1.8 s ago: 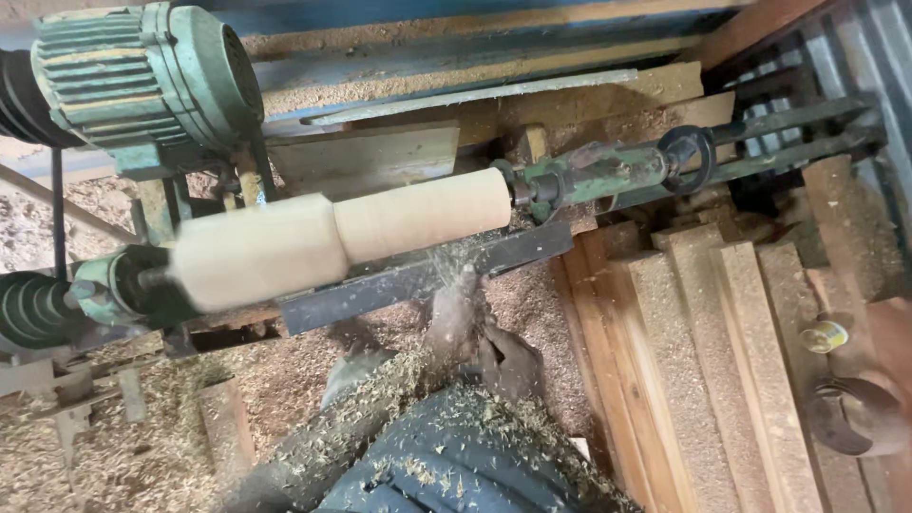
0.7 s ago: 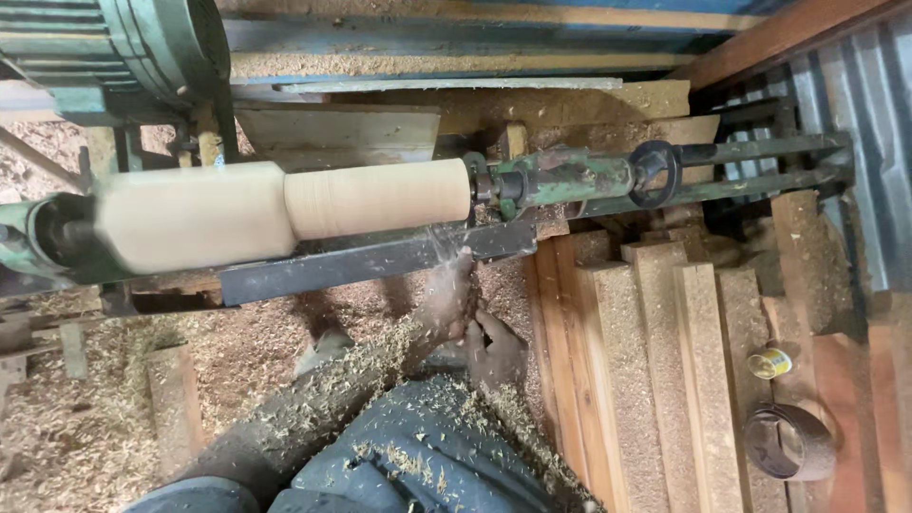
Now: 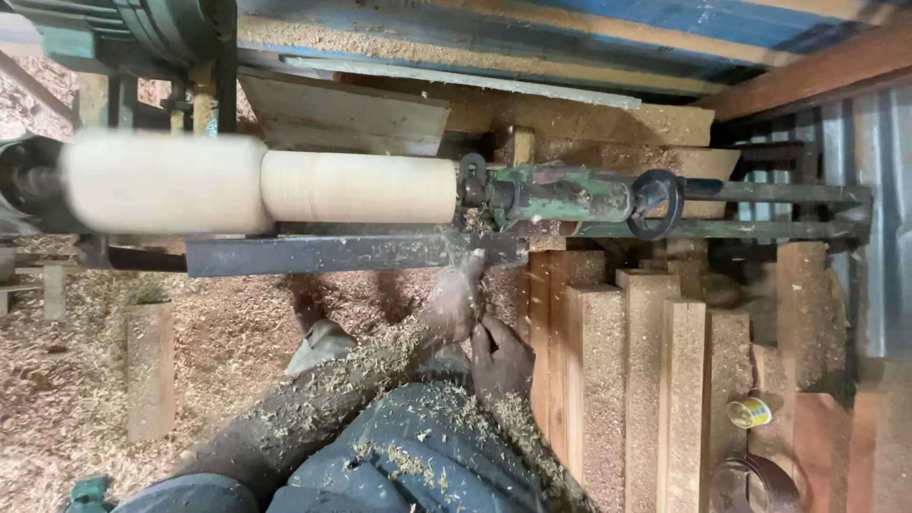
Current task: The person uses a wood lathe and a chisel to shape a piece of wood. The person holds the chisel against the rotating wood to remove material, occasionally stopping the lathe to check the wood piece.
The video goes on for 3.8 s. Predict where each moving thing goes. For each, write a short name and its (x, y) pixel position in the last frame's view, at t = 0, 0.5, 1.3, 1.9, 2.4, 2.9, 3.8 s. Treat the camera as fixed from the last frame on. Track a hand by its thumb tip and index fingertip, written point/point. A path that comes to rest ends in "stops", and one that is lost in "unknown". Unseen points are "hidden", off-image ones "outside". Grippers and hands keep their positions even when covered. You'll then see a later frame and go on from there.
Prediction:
metal turning chisel: (477, 296) (461, 294) (393, 301) (371, 335) (424, 353) (470, 370) (394, 294)
left hand: (480, 264)/(486, 281) (463, 274)/(472, 286) (397, 265)/(403, 288) (363, 305)/(368, 312) outside outside (403, 263)/(412, 286)
right hand: (482, 330)/(479, 326) (462, 337)/(460, 330) (389, 330)/(386, 327) (375, 375)/(401, 340) (534, 510)/(556, 506) (464, 407)/(481, 382) (394, 339)/(395, 318)

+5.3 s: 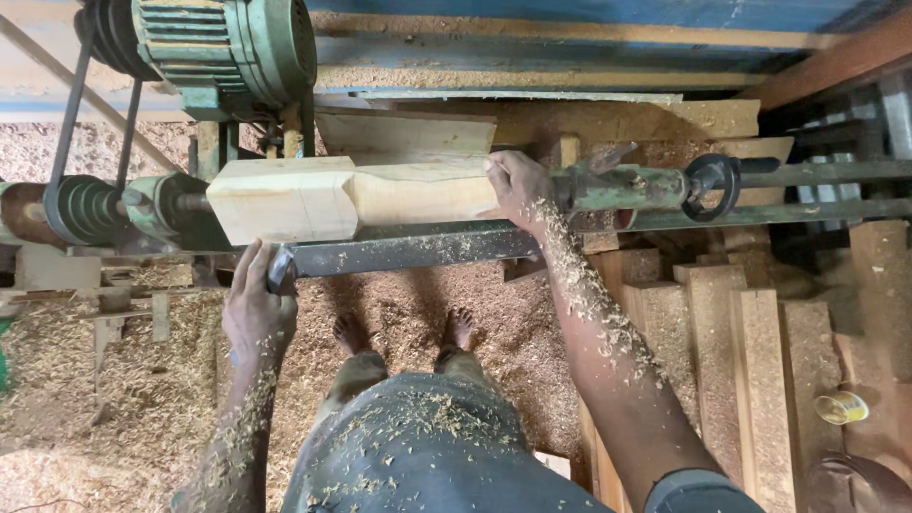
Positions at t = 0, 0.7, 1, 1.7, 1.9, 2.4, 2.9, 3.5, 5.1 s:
metal turning chisel: (281, 274) (250, 256) (276, 193) (240, 257) (303, 289) (607, 475) (452, 343) (424, 301) (453, 284)
left hand: (283, 274)/(263, 248) (259, 251)/(235, 229) (266, 216)/(267, 166) (248, 257)/(247, 242) (292, 243)/(331, 249) outside (182, 150)/(208, 168) (414, 276)/(431, 301) (441, 267)/(453, 291)
right hand: (491, 166)/(494, 157) (501, 181)/(503, 167) (503, 174)/(498, 164) (530, 207)/(538, 172) (341, 349)/(364, 288) (564, 502)/(601, 482) (441, 377)/(456, 358) (412, 333)/(408, 327) (447, 337)/(438, 333)

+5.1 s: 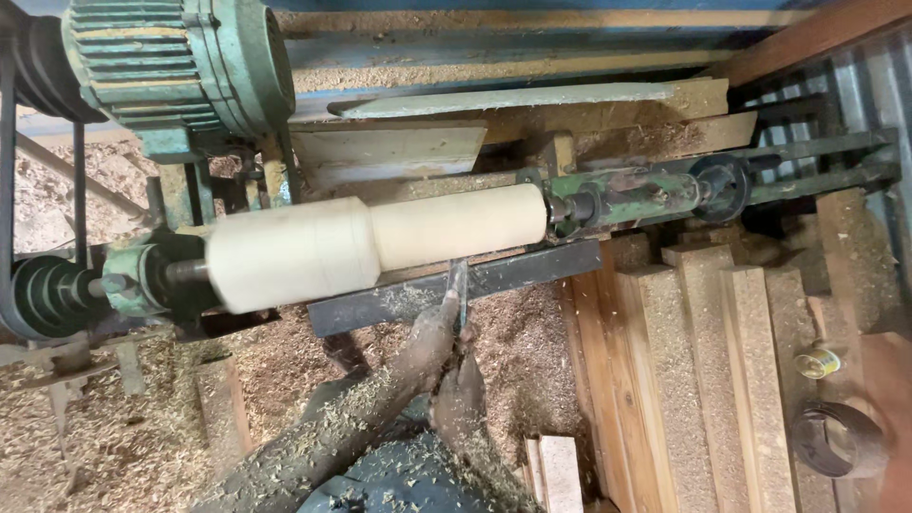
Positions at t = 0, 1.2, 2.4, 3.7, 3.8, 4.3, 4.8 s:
metal turning chisel: (460, 306) (466, 309) (517, 301) (512, 288) (497, 282) (477, 289) (460, 298)
left hand: (450, 296)/(467, 321) (460, 301)/(478, 328) (521, 282)/(537, 307) (521, 278)/(532, 298) (507, 280)/(519, 297) (490, 282)/(500, 305) (473, 287)/(487, 308)
right hand: (459, 359)/(447, 354) (476, 367)/(451, 364) (512, 361)/(503, 363) (535, 331)/(522, 335) (521, 335)/(514, 315) (501, 344)/(497, 329) (482, 357)/(478, 336)

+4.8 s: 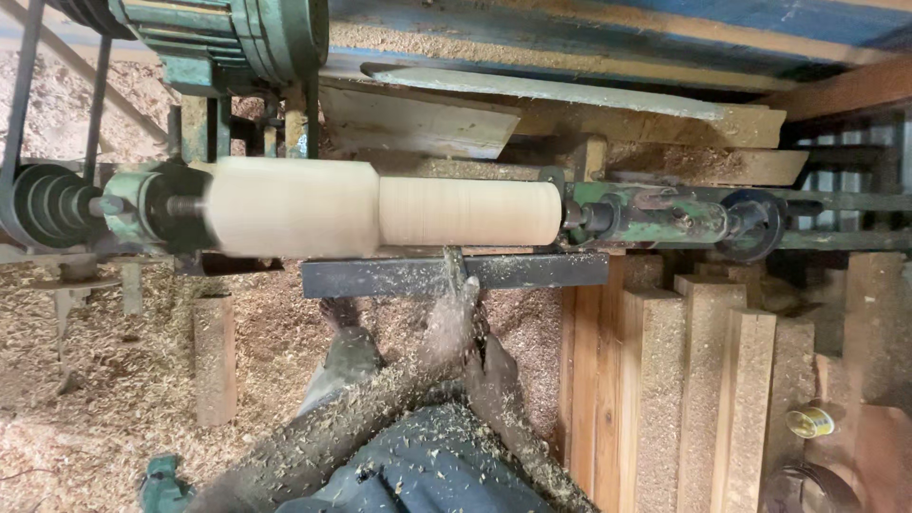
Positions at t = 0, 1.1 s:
metal turning chisel: (463, 289) (444, 298)
left hand: (479, 282)/(488, 305) (449, 283)/(462, 306)
right hand: (473, 352)/(473, 330) (458, 345)/(456, 338)

